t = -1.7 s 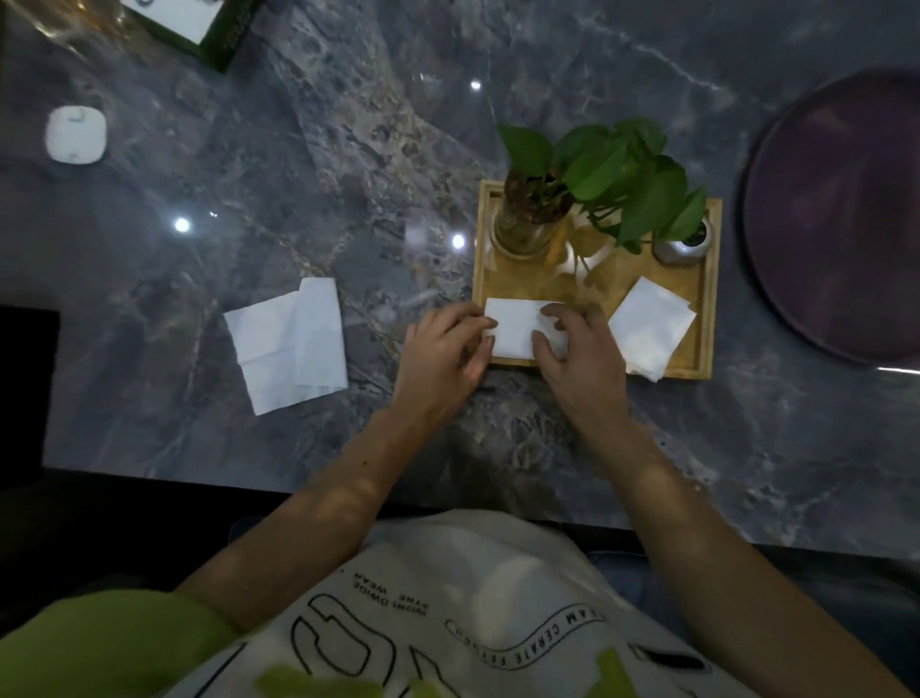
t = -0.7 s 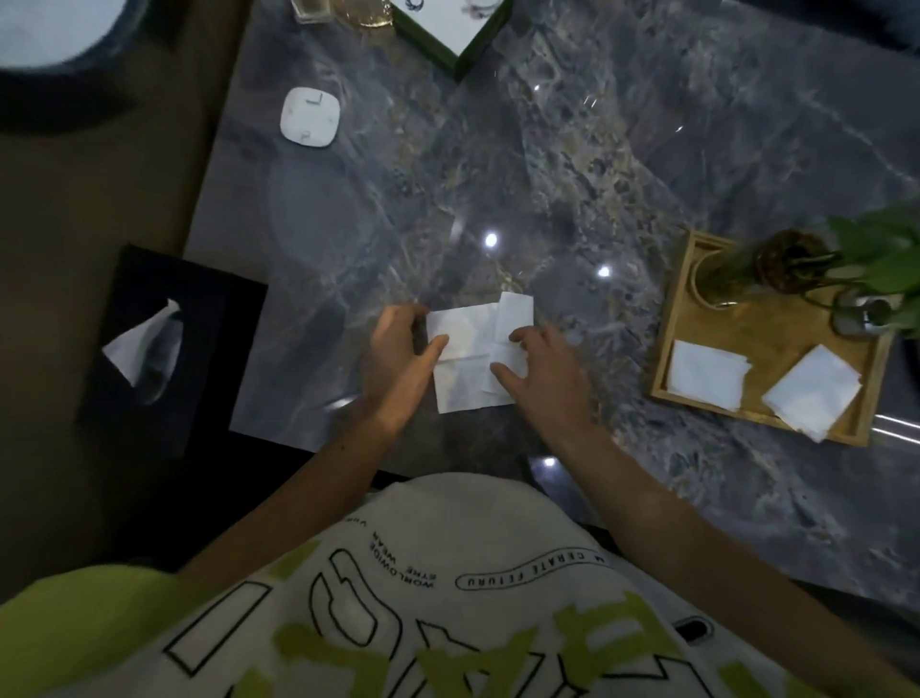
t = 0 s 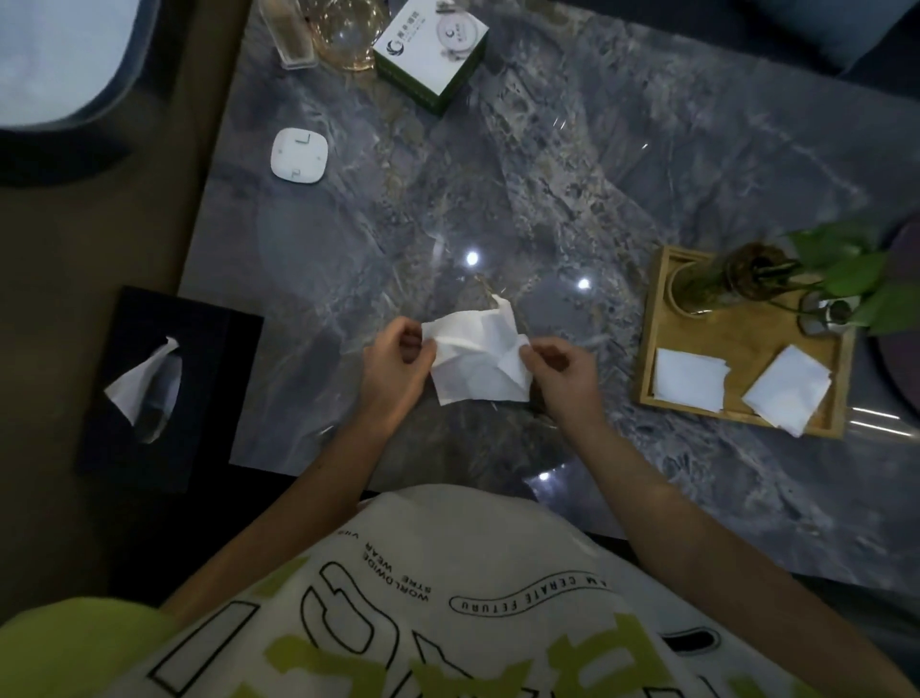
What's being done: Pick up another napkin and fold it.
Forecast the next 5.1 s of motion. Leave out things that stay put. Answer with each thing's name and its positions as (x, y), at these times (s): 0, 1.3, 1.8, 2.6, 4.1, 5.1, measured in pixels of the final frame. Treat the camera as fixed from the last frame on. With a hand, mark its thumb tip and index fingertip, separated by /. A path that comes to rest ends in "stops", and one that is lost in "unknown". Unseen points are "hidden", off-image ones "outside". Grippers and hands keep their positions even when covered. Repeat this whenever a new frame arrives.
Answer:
white paper napkin: (479, 355) (697, 149) (770, 36) hidden hidden hidden
left hand: (428, 339)/(427, 340) (660, 98)/(666, 86) outside unknown
right hand: (528, 347)/(526, 346) outside outside unknown

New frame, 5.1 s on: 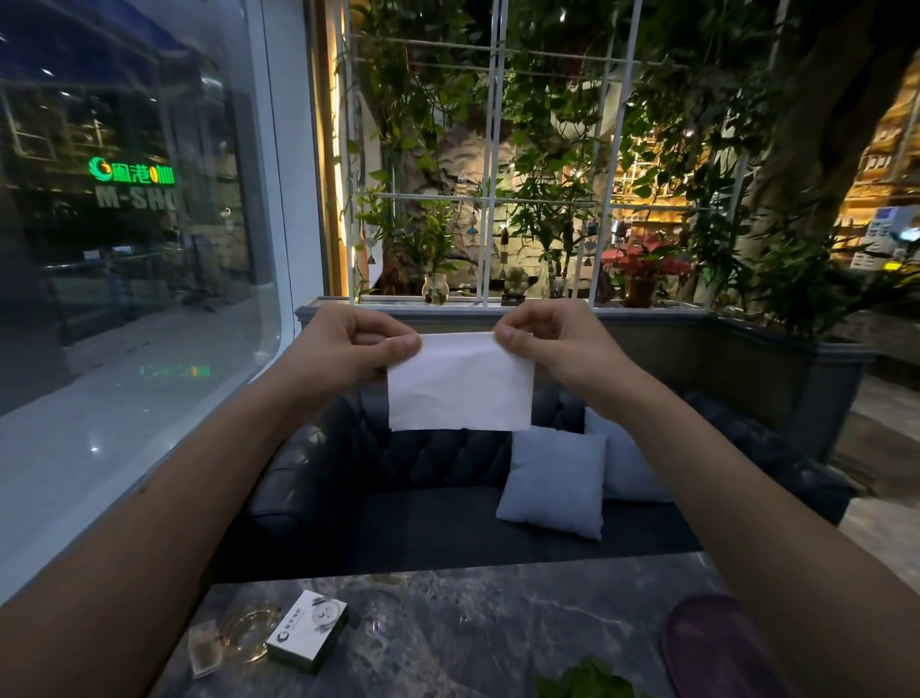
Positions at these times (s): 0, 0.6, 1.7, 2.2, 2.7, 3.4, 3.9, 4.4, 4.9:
white paper napkin: (460, 381) (462, 396) (452, 354) (451, 344) (447, 355) (433, 367) (434, 370) (453, 361) (470, 376)
left hand: (416, 346)/(420, 347) (443, 358)/(445, 351) (419, 350)/(419, 347) (414, 347)/(411, 335) (395, 336)/(406, 332) (424, 333)/(428, 333) (419, 337)/(422, 335) (408, 336)/(411, 336) (442, 372)/(443, 375)
right hand: (497, 330)/(493, 334) (484, 332)/(480, 337) (480, 354)/(479, 340) (478, 350)/(472, 328) (485, 333)/(472, 337) (479, 330)/(452, 326) (447, 323)/(445, 336) (467, 318)/(465, 328) (499, 369)/(494, 362)

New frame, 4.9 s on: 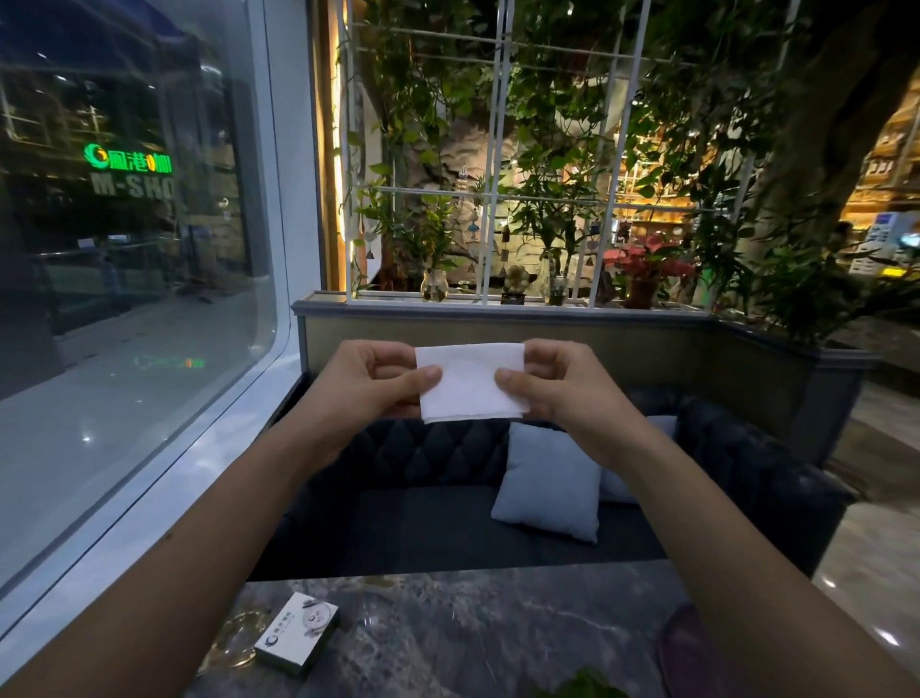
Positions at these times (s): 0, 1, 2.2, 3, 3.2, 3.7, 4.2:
white paper napkin: (471, 381) (596, 616) outside outside stops
left hand: (442, 377)/(443, 380) (565, 624)/(562, 613) outside outside outside outside outside
right hand: (502, 375)/(496, 367) (628, 623)/(624, 603) outside outside outside outside outside

